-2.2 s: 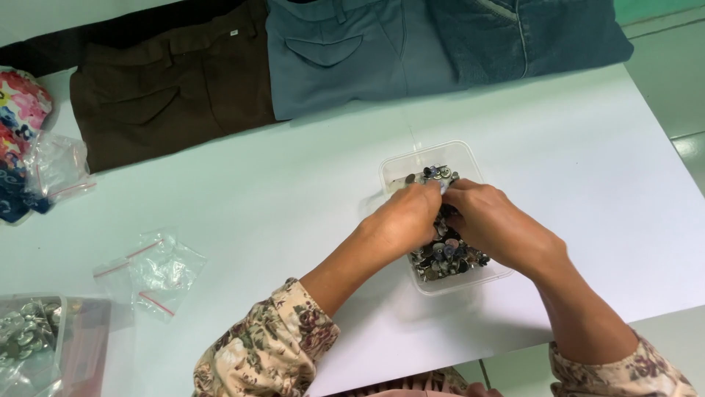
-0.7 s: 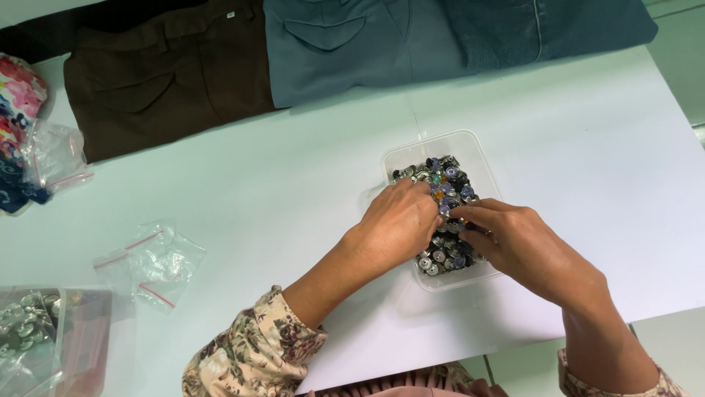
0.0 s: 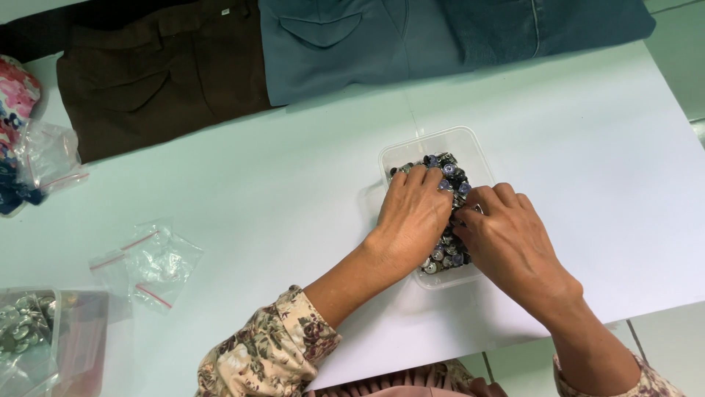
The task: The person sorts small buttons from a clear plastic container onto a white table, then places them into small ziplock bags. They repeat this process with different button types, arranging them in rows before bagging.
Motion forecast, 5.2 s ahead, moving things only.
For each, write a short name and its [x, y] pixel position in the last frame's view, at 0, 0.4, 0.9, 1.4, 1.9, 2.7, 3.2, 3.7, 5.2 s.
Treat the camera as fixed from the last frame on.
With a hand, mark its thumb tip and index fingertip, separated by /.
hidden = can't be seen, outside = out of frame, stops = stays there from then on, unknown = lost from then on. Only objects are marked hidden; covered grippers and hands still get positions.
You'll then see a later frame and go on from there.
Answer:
silver metal button: hidden hidden hidden hidden hidden [318, 213] [306, 211] [293, 209] [293, 209]
silver metal button: hidden hidden hidden hidden [440, 215] [325, 213] [307, 215] stops
left hand: [438, 212]/[435, 205] [433, 204]/[429, 205] [428, 205]/[423, 204] [418, 207]/[415, 207] [420, 213]/[417, 212] [312, 215]/[314, 214] [301, 216]/[305, 207] [407, 214]/[411, 208] [413, 218]/[422, 227]
right hand: [467, 233]/[467, 223] [464, 225]/[461, 219] [462, 226]/[459, 219] [460, 219]/[456, 210] [455, 212]/[453, 207] [336, 207]/[338, 204] [335, 207]/[333, 202] [455, 206]/[448, 195] [455, 228]/[452, 222]

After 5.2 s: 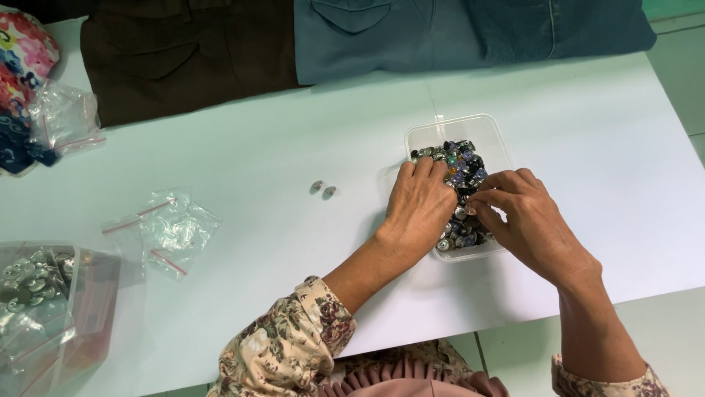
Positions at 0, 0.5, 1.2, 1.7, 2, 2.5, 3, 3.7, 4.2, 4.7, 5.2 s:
silver metal button: [471, 208] [481, 197] [345, 210] [334, 207] stops
bronze metal button: hidden hidden hidden hidden hidden hidden hidden hidden hidden [451, 183] [439, 193]
bronze metal button: hidden hidden hidden hidden hidden hidden hidden hidden hidden [460, 179] [451, 193]
left hand: [429, 202]/[437, 211] [438, 195]/[441, 201] [318, 209]/[314, 211] [311, 206]/[310, 205] [321, 200]/[322, 196] [428, 228]/[438, 229] [437, 220]/[438, 211] [420, 200]/[424, 205] [445, 220]/[441, 211] [447, 185]/[444, 179] [432, 193]/[426, 195]
right hand: [474, 209]/[470, 203] [490, 201]/[482, 193] [349, 207]/[347, 205] [341, 203]/[337, 200] [345, 226]/[341, 214] [472, 238]/[472, 240] [468, 237]/[483, 243] [452, 217]/[463, 221] [461, 206]/[460, 202] [465, 184]/[460, 175] [462, 193]/[458, 191]

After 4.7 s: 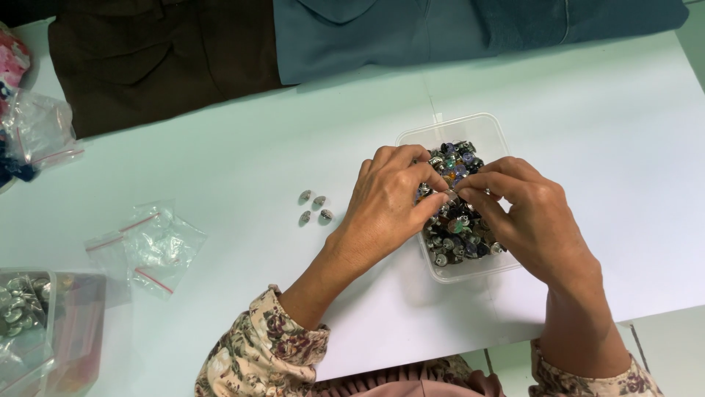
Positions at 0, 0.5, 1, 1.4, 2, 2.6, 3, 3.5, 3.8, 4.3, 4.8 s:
bronze metal button: [449, 194] [436, 205] [317, 256] [316, 244] stops
bronze metal button: [458, 192] [450, 205] [354, 251] [330, 240] stops
left hand: [444, 197]/[441, 191] [428, 206]/[422, 206] [307, 262]/[304, 259] [309, 250]/[305, 248] [327, 240]/[323, 228] [440, 225]/[440, 225] [430, 221]/[429, 221] [431, 212]/[427, 207] [419, 207]/[417, 206] stops
right hand: [465, 196]/[458, 186] [462, 204]/[457, 201] [363, 253]/[355, 244] [341, 238]/[338, 235] [363, 242]/[356, 235] [470, 232]/[468, 224] [466, 231]/[464, 224] [464, 188]/[453, 184] [456, 176]/[442, 168] [525, 228]/[466, 224] [473, 179]/[473, 178]

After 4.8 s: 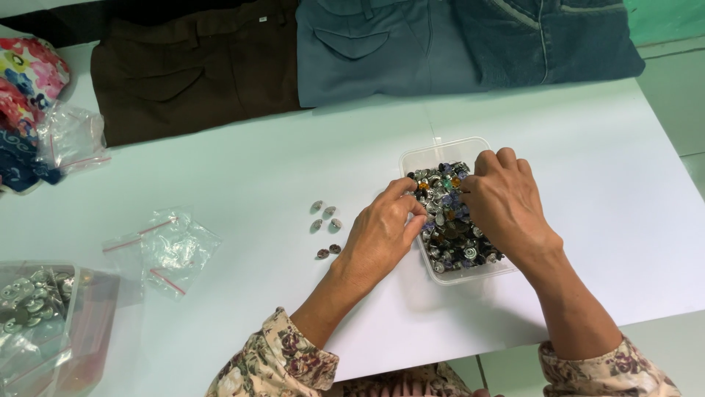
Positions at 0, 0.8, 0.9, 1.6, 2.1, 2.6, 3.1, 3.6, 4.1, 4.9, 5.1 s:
bronze metal button: hidden [431, 215] [422, 215] [333, 275] [325, 276] [325, 269] stops
bronze metal button: hidden hidden [440, 214] [345, 273] [343, 270] [334, 267] hidden hidden hidden hidden hidden
left hand: [420, 219]/[419, 217] [421, 220]/[418, 215] [411, 220]/[409, 216] [315, 283]/[311, 278] [313, 283]/[307, 269] [315, 278]/[312, 267] [413, 245]/[409, 234] [419, 207]/[420, 206] [418, 206]/[415, 205] [439, 200]/[447, 198] [441, 204]/[447, 200]
right hand: [468, 196]/[468, 194] [449, 224]/[447, 213] [448, 222]/[448, 213] [344, 279]/[345, 272] [343, 277]/[341, 263] [344, 283]/[336, 263] [463, 258]/[455, 237] [450, 223]/[447, 218] [449, 222]/[449, 218] [463, 203]/[458, 203] [467, 202]/[462, 202]

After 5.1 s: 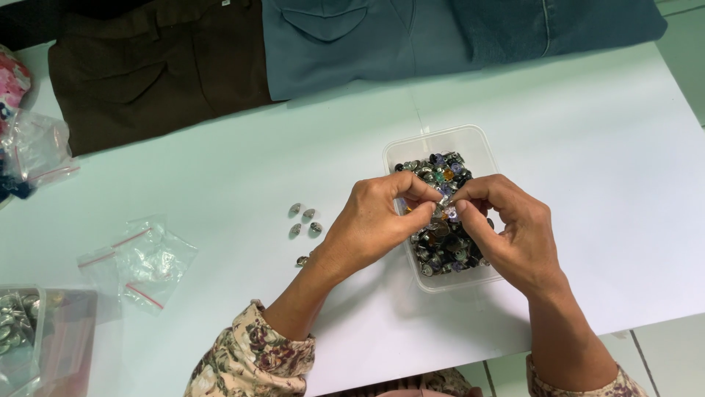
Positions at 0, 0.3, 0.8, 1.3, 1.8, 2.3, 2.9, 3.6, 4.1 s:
shiny round button: [438, 205] [440, 206] [394, 207] [284, 201] [301, 188] [292, 190] [282, 195] stops
shiny round button: [449, 204] [454, 203] [446, 199] [290, 240] [305, 188] [304, 192] [293, 193] stops
small clear ziplock bag: [151, 276] [151, 276] [151, 276] [151, 276] [151, 276] [151, 276] [151, 276] [151, 276] [160, 292]
left hand: [427, 208]/[435, 203] [432, 210]/[433, 205] [385, 214]/[383, 213] [279, 204]/[281, 203] [295, 191]/[292, 192] [293, 197]/[285, 182] [295, 222]/[271, 182] [273, 288]/[262, 251] [143, 327]/[141, 309]
right hand: [459, 203]/[453, 203] [463, 201]/[458, 201] [458, 195]/[456, 193] [308, 233]/[310, 230] [319, 183]/[322, 183] [319, 183]/[321, 182] [321, 191]/[322, 188] [319, 237]/[316, 231] [175, 304]/[169, 291]

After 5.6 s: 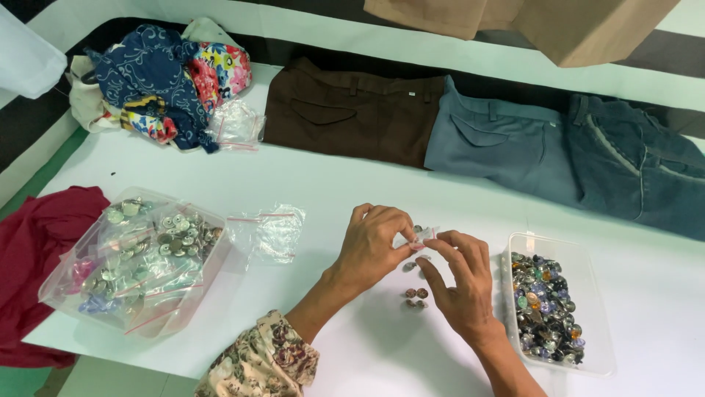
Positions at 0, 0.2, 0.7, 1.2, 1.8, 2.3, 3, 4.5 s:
silver metal button: [427, 260] [427, 260] [427, 260] [427, 260] [427, 260] [427, 260] [427, 260] [425, 240]
shiny round button: [418, 229] [418, 229] [418, 229] [418, 229] [429, 235] [438, 239] [411, 231] hidden
shiny round button: [425, 232] [425, 232] [425, 232] [425, 232] [436, 238] [443, 241] [417, 233] hidden
small clear ziplock bag: [423, 237] [419, 247] [409, 255] [394, 241] [390, 237] [392, 239] [392, 241] [395, 244]
left hand: [421, 246]/[410, 242] [410, 250]/[409, 249] [417, 282]/[419, 245] [408, 263]/[405, 230] [402, 260]/[398, 216] [404, 262]/[400, 219] [406, 266]/[402, 224] [408, 269]/[403, 226]
right hand: [421, 258]/[428, 243] [418, 263]/[421, 258] [419, 273]/[412, 267] [442, 251]/[437, 234] [428, 239]/[423, 228] [431, 241]/[428, 231] [412, 238]/[408, 227] [420, 244]/[416, 232]

